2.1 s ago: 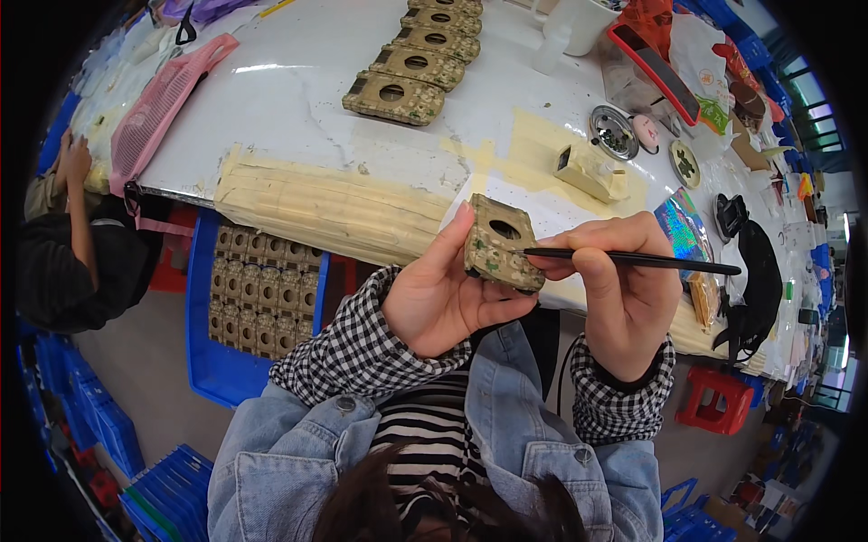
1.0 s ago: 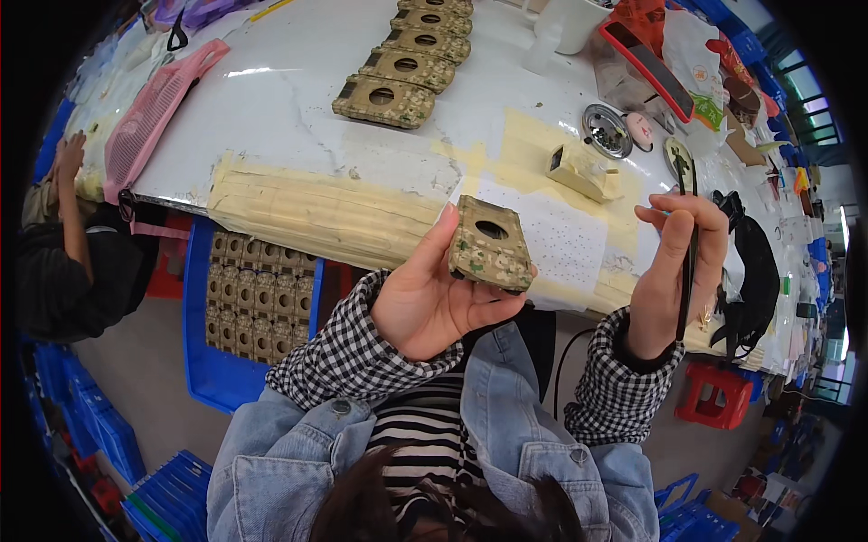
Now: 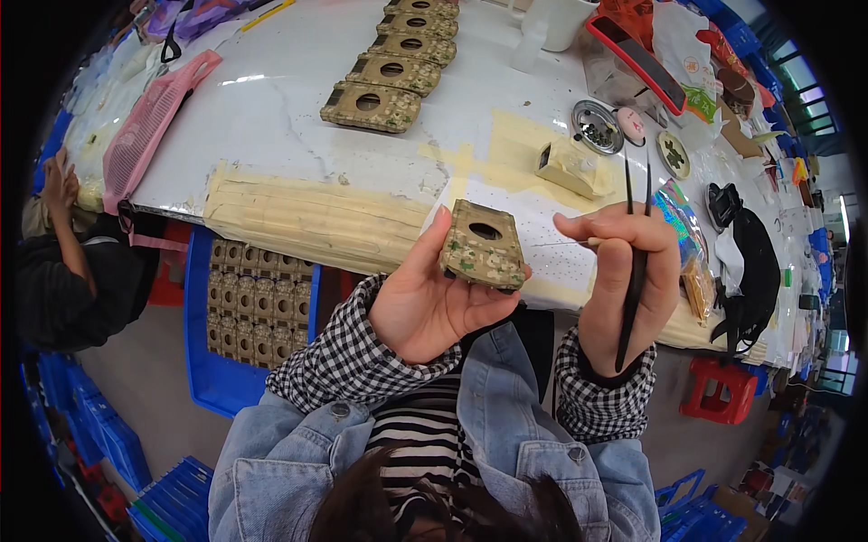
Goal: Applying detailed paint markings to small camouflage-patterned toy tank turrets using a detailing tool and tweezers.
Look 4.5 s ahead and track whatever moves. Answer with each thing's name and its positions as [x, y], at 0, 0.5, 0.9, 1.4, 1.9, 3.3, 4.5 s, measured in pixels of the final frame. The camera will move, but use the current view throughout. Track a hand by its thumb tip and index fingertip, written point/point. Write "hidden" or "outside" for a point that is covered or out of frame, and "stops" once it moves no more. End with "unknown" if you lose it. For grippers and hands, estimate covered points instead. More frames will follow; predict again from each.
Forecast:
camouflage toy tank hull: [483, 244] [483, 245] [482, 245] [464, 241] [472, 250] [480, 243] [477, 242]
black tweezers: [637, 264] [605, 263] [623, 256] [623, 189] [630, 270] [624, 254] [624, 254]
thin needle applicator: [576, 243] [546, 245] [566, 238] [598, 156] [600, 163] stops
left hand: [429, 211]/[508, 219] [430, 214]/[503, 222] [427, 214]/[508, 224] [409, 211]/[491, 215] [413, 211]/[500, 210] [424, 202]/[509, 204] [422, 202]/[508, 204]
right hand: [604, 231]/[600, 222] [569, 233]/[564, 230] [602, 222]/[589, 215] [610, 154]/[617, 152] [601, 263]/[604, 245] [597, 246]/[595, 247] [600, 246]/[598, 246]

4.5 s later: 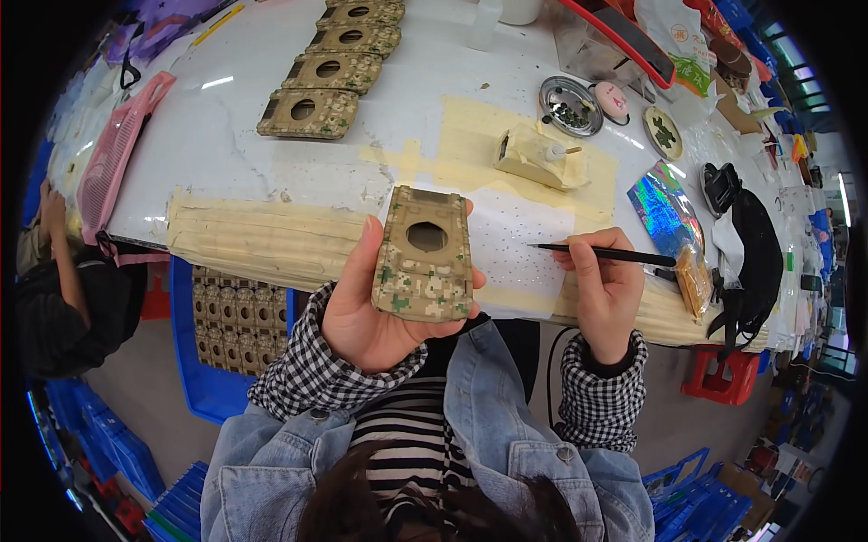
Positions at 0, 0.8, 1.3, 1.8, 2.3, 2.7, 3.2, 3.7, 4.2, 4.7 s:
camouflage toy tank hull: [425, 253] [433, 249] [452, 257] [449, 259] [449, 260] [447, 260] [448, 259] [437, 258] [434, 256] [437, 264]
black tweezers: [604, 252] [622, 255] [616, 280] [609, 290] [606, 292] [606, 291] [603, 292] [631, 216] [631, 213] [581, 285]
thin needle applicator: [568, 150] [568, 150] [568, 150] [568, 150] [568, 150] [568, 150] [568, 150] [568, 150] [584, 149] [503, 272]
left hand: [361, 215]/[460, 208] [369, 213]/[468, 216] [390, 218]/[490, 234] [385, 222]/[484, 231] [385, 223]/[484, 233] [390, 225]/[478, 232] [384, 224]/[482, 233] [380, 222]/[481, 234] [381, 218]/[483, 236] [384, 225]/[475, 246]
right hand: [575, 244]/[573, 244] [599, 246]/[592, 243] [566, 280]/[565, 264] [550, 290]/[549, 277] [543, 294]/[540, 277] [539, 297]/[539, 277] [548, 295]/[546, 268] [606, 161]/[613, 151] [604, 153]/[615, 150] [536, 250]/[525, 241]

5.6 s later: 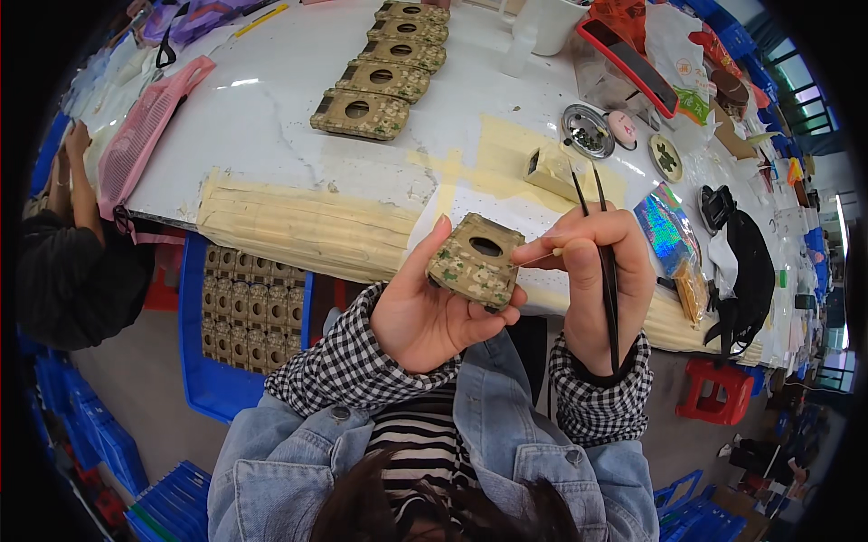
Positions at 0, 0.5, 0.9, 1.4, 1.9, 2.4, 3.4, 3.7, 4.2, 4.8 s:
camouflage toy tank hull: [476, 260] [385, 236] [363, 224] [396, 228] [400, 231] [401, 230] [447, 289] [448, 293] [451, 286] [441, 288]
black tweezers: [606, 268] [625, 197] [613, 259] [570, 238] [568, 236] [572, 233] [596, 222] [597, 223] [611, 260] [554, 337]
thin needle applicator: [544, 256] [595, 161] [590, 168] stops
left hand: [431, 221]/[514, 244] [335, 202]/[438, 191] [302, 201]/[403, 174] [324, 204]/[415, 175] [336, 206]/[414, 177] [330, 205]/[423, 187] [394, 260]/[485, 222] [395, 273]/[486, 218] [395, 258]/[487, 214] [371, 239]/[485, 219]
right hand: [576, 237]/[563, 238] [608, 154]/[619, 159] [583, 243]/[610, 196] [537, 238]/[531, 231] [535, 236]/[528, 231] [539, 233]/[532, 230] [582, 212]/[555, 214] [582, 215]/[555, 216] [568, 258]/[567, 234] [532, 304]/[530, 281]

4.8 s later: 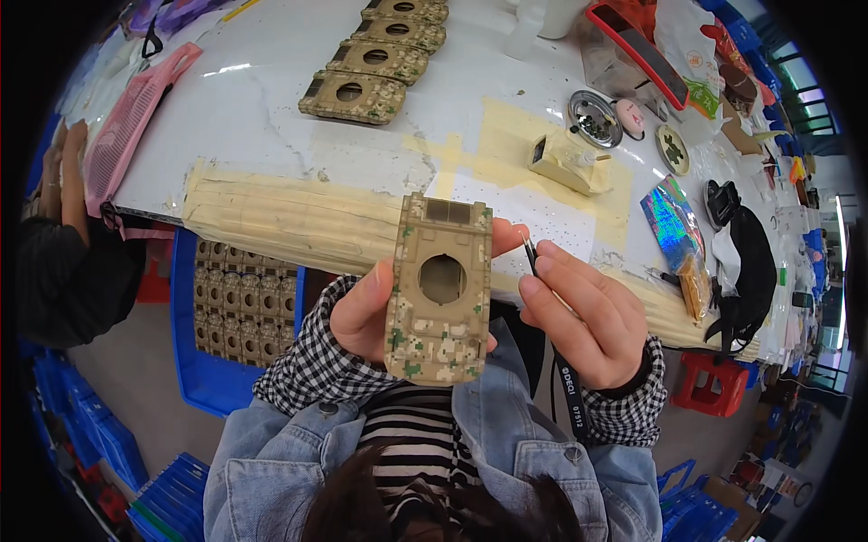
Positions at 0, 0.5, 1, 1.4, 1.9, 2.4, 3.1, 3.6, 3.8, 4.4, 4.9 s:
camouflage toy tank hull: [439, 287] [439, 291] [438, 294] [444, 300] [444, 297] [444, 312] [451, 308] [448, 295] [452, 301] [456, 308] [456, 307]
black tweezers: [559, 339] [564, 341] [563, 341] [562, 344] [580, 345] [624, 245] [612, 222] [630, 257] [630, 254] [625, 247] [625, 245]
right hand: [535, 303]/[535, 280] [536, 310]/[542, 287] [538, 309]/[541, 286] [546, 311]/[541, 287] [547, 317]/[557, 291] [619, 239]/[585, 237] [605, 214]/[570, 222] [619, 247]/[591, 232] [614, 241]/[587, 232] [614, 234]/[583, 230] [613, 233]/[582, 230]

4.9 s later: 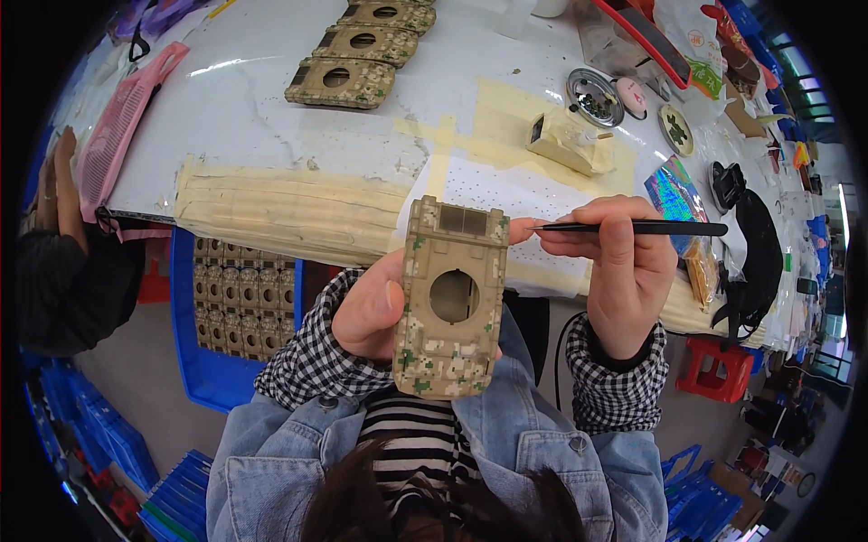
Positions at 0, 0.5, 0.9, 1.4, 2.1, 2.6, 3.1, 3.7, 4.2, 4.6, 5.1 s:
camouflage toy tank hull: [450, 297] [448, 268] [465, 262] stops
black tweezers: [629, 228] [654, 263] [627, 294] [625, 288] [624, 285] [623, 281] [620, 263] stops
left hand: [385, 287]/[496, 232] [389, 202]/[503, 198] [419, 212]/[511, 214] [420, 210]/[511, 231] [419, 210]/[509, 230] [419, 212]/[510, 232] [420, 214]/[507, 231] [429, 217]/[521, 229] [424, 212]/[510, 231] [423, 214]/[510, 233] unknown
right hand: [617, 215]/[583, 211] [645, 263]/[602, 246] [579, 307]/[551, 276] [575, 298]/[549, 273] [574, 296]/[548, 271] [577, 296]/[547, 267] [588, 273]/[549, 255] [586, 264]/[544, 260] [589, 265]/[547, 260] [582, 271]/[543, 263] [584, 271]/[546, 263]

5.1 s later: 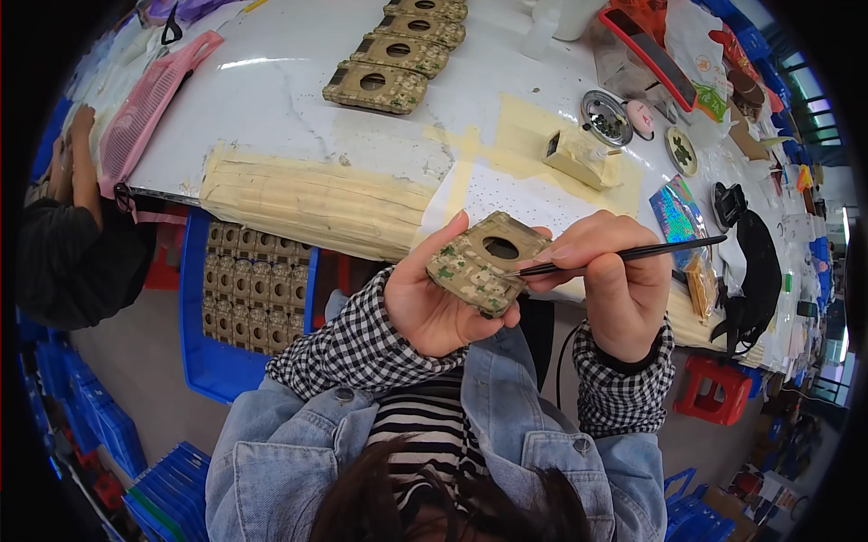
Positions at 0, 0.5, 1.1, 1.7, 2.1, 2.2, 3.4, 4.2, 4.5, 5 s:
camouflage toy tank hull: [488, 263] [487, 262] [487, 260] [258, 160] [260, 155] [259, 157] [291, 156] stops
black tweezers: [621, 255] [620, 254] [628, 250] [711, 351] [710, 330] [709, 329] [641, 342] [667, 441] [674, 456] [693, 482]
waffle in clear wrapper: [703, 285] [703, 285] [703, 285] [703, 285] [728, 280] [731, 283] [611, 304] [598, 508] [598, 511] [591, 524]
right hand: [596, 262]/[562, 256] [593, 261]/[561, 255] [627, 256]/[583, 236] [718, 321]/[715, 330] [706, 296]/[712, 310] [705, 296]/[712, 310] [597, 332]/[635, 328] [596, 466]/[624, 457] [617, 471]/[638, 459] [630, 503]/[629, 502]

